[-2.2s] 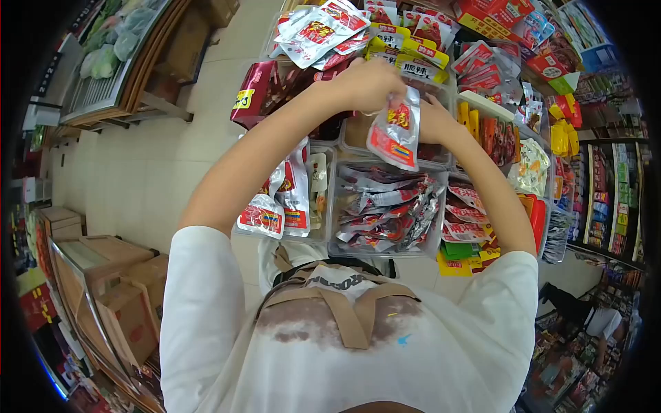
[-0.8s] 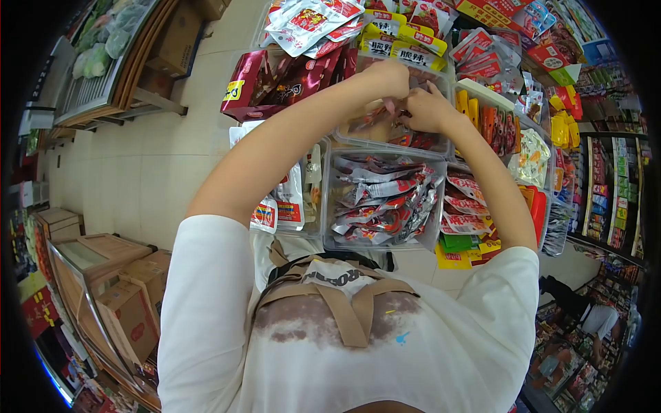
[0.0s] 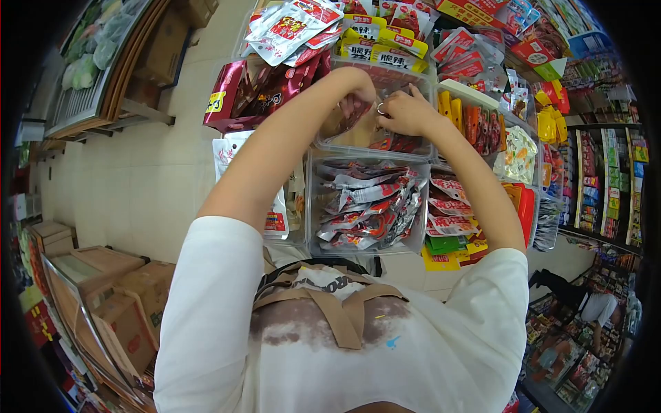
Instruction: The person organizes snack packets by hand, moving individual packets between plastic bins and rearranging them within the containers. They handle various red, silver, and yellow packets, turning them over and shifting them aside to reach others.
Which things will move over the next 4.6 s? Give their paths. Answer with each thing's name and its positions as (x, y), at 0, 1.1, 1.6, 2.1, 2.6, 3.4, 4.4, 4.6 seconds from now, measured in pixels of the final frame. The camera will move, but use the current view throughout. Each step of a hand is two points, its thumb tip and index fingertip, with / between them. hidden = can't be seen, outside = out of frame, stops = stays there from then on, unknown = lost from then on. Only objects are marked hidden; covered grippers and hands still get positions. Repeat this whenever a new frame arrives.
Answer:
silver and red snack packet: (348, 114) (383, 129) (384, 128) (388, 125) (388, 123) hidden hidden hidden
bunch of silver and red snack packets: (288, 29) (288, 29) (288, 29) (288, 29) (288, 29) (286, 27) outside (296, 19)
left hand: (371, 106)/(354, 112) (396, 106)/(386, 107) (405, 129)/(381, 123) (408, 133)/(386, 116) (401, 130)/(374, 110) stops
right hand: (384, 121)/(388, 116) (422, 117)/(423, 110) (416, 135)/(424, 118) (412, 142)/(415, 133) (414, 116)/(410, 107) (317, 15)/outside outside (289, 14)/(290, 4)

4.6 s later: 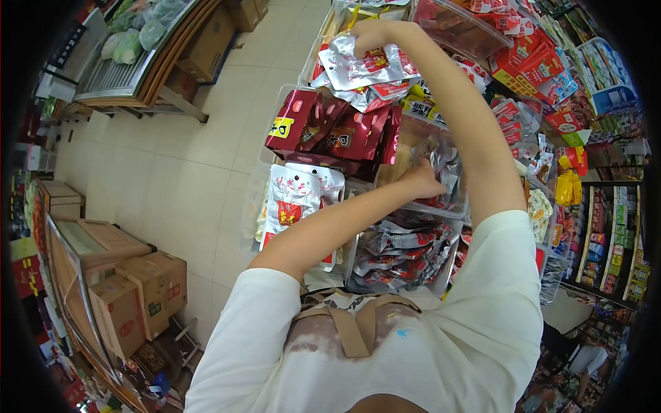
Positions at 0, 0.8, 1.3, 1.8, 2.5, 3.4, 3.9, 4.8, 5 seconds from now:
bunch of silver and red snack packets: (370, 62) (434, 80) (452, 176) (440, 165) (428, 167) (433, 168) (426, 171) hidden hidden
left hand: (442, 190)/(417, 161) (438, 187)/(428, 174) (435, 143)/(452, 158) (433, 146)/(446, 151) (433, 139)/(443, 150) (436, 156)/(443, 162) (427, 135)/(441, 151) (425, 138)/(435, 139) (458, 160)/(462, 148)
right hand: (364, 55)/(363, 43) (441, 47)/(456, 40) (459, 160)/(478, 141) (448, 154)/(461, 132) (437, 166)/(439, 148) (437, 169)/(444, 167) (429, 165)/(434, 148) (408, 177)/(411, 145) (407, 172)/(406, 144)

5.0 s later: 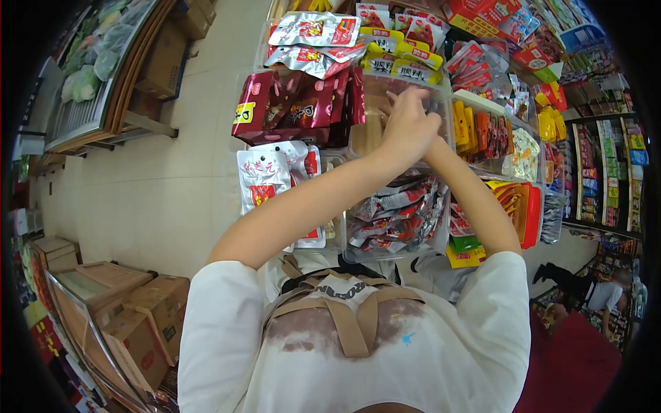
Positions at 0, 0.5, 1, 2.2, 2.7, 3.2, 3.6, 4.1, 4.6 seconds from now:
silver and red snack packet: (315, 29) (319, 30) (310, 4) (390, 134) (381, 135) (391, 135) (399, 127) hidden hidden
small stack of silver and red snack packets: (310, 58) (310, 58) (310, 58) (310, 58) (310, 58) (310, 58) (310, 58) (321, 39) (320, 40)
left hand: (429, 104)/(431, 92) (297, 42)/(310, 25) (306, 18)/(311, 13) (424, 109)/(403, 102) (394, 113)/(386, 104) (406, 117)/(390, 111) (394, 118)/(379, 110) (407, 112)/(372, 103) (421, 116)/(374, 105)
right hand: (382, 132)/(375, 105) (389, 140)/(387, 123) (390, 138)/(388, 124) (390, 130)/(387, 119) (391, 132)/(389, 124) (396, 123)/(393, 109) (389, 54)/(380, 41) (321, 44)/(342, 17) (320, 44)/(337, 24)

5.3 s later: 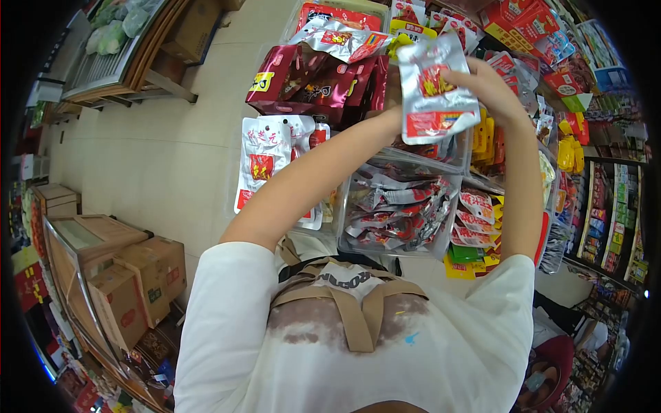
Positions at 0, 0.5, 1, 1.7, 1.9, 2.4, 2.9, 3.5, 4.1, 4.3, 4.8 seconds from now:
small stack of silver and red snack packets: (437, 88) (417, 114) (410, 124) (416, 123) (420, 121) (422, 117) hidden hidden hidden hidden hidden
bunch of silver snack packets with red labels: (339, 40) (339, 40) (339, 40) (339, 40) (339, 40) (339, 40) (339, 40) (339, 40) (345, 27) (416, 53) (433, 99)
left hand: (443, 102)/(447, 97) (408, 97)/(418, 104) (407, 107)/(412, 112) (417, 102)/(417, 112) (420, 105)/(418, 115) (423, 113)/(422, 124) (439, 139)/(417, 126) (436, 141)/(396, 112) (441, 141)/(393, 109) (436, 136)/(415, 121) (407, 79)/(429, 92)
right hand: (442, 75)/(438, 70) (416, 105)/(426, 102) (424, 123)/(419, 108) (439, 103)/(432, 97) (446, 77)/(435, 70) (441, 100)/(447, 96) (441, 108)/(443, 106) (410, 51)/(420, 50) (361, 23)/(374, 22) (440, 58)/(451, 54) (456, 110)/(445, 94)

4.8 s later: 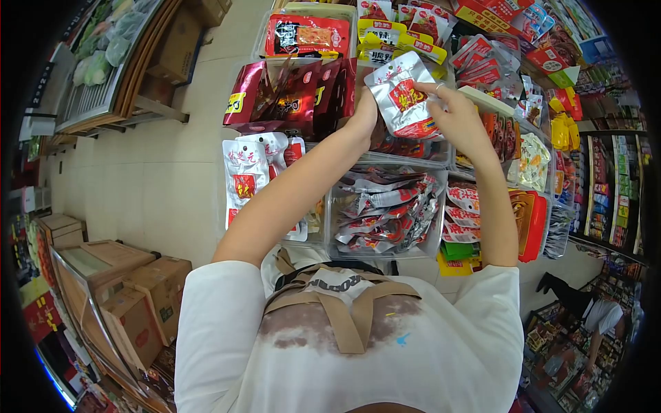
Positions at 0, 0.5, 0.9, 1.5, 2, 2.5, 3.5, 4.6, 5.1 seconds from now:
bunch of silver snack packets with red labels: (405, 96) (383, 121) (387, 117) (387, 111) (381, 121) (383, 118) (385, 116) stops
left hand: (377, 79)/(404, 89) (378, 100)/(394, 108) (375, 93)/(385, 106) (396, 106)/(372, 108) (379, 98)/(385, 112) (394, 112)/(391, 118) (385, 123)/(387, 116) (402, 120)/(381, 115) (404, 126)/(390, 125)
right hand: (430, 104)/(418, 89) (385, 137)/(381, 109) (390, 138)/(385, 124) (395, 144)/(395, 139) (394, 145)/(377, 145) (401, 153)/(371, 151) (396, 151)/(382, 150) (457, 115)/(445, 102) (422, 108)/(414, 94)

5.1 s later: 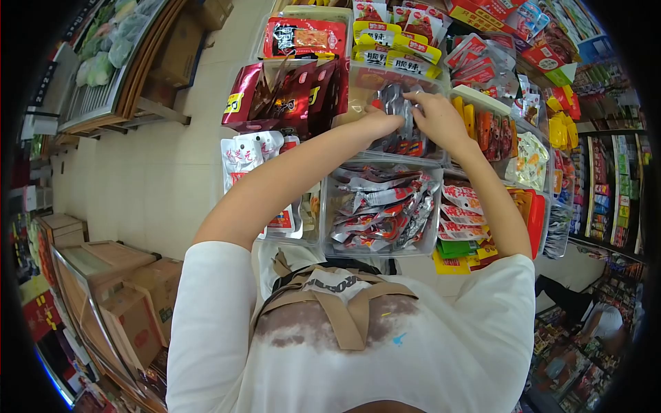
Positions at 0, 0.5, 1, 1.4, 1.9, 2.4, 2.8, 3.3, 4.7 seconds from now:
bunch of silver snack packets with red labels: (381, 114) (381, 114) (377, 113) hidden hidden hidden (367, 116) stops
large silver and red snack packet: (271, 150) (271, 150) (271, 150) (271, 150) (271, 150) (271, 150) (271, 150) (266, 176) (386, 64)
left hand: (400, 125)/(386, 125) (413, 139)/(371, 111) (407, 134)/(376, 113) (409, 131)/(404, 117) (406, 143)/(385, 131) (404, 150)/(386, 143) (398, 153)/(378, 140) (399, 146)/(373, 146) (403, 144)/(376, 136)
right hand: (416, 107)/(408, 93) (414, 102)/(407, 89) (397, 96)/(389, 86) (369, 114)/(369, 107) (368, 118)/(366, 103) (298, 154)/(311, 146) (269, 158)/(292, 148) (270, 161)/(284, 154) (433, 25)/(427, 30)

